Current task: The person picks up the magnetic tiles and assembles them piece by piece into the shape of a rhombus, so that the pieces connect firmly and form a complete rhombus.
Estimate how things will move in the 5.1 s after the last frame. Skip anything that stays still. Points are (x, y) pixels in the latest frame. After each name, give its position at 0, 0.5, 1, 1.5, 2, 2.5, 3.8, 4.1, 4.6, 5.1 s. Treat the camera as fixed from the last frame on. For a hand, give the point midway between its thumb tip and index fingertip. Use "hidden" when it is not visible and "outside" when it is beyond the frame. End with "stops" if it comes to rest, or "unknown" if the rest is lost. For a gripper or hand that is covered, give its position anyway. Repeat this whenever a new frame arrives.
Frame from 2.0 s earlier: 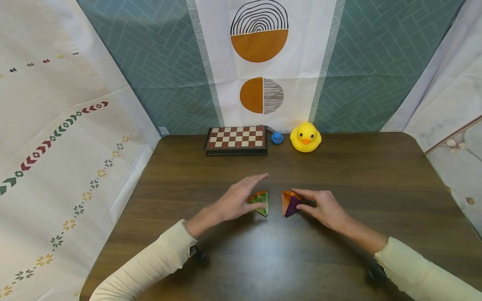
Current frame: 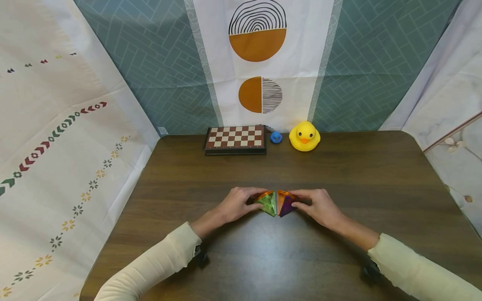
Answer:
right hand: (289, 200) (289, 201) (287, 201) (286, 200) (283, 199) (279, 198) (277, 200) (282, 200) (283, 200) (274, 202)

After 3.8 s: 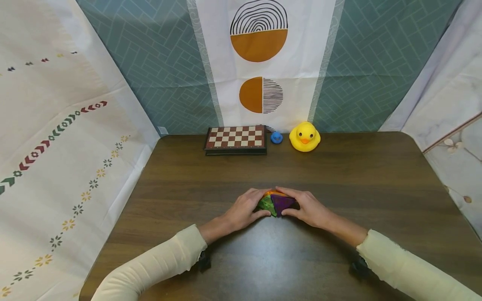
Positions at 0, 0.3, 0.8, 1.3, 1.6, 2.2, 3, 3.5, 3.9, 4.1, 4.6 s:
left hand: (269, 202) (268, 202) (269, 203) (269, 202) (270, 202) (269, 201) (264, 203) (259, 203) (258, 205) (257, 204) (254, 205)
right hand: (277, 200) (283, 200) (284, 200) (275, 202) (274, 202) (272, 203) (271, 203) (288, 199) (291, 199) (291, 199) (287, 200)

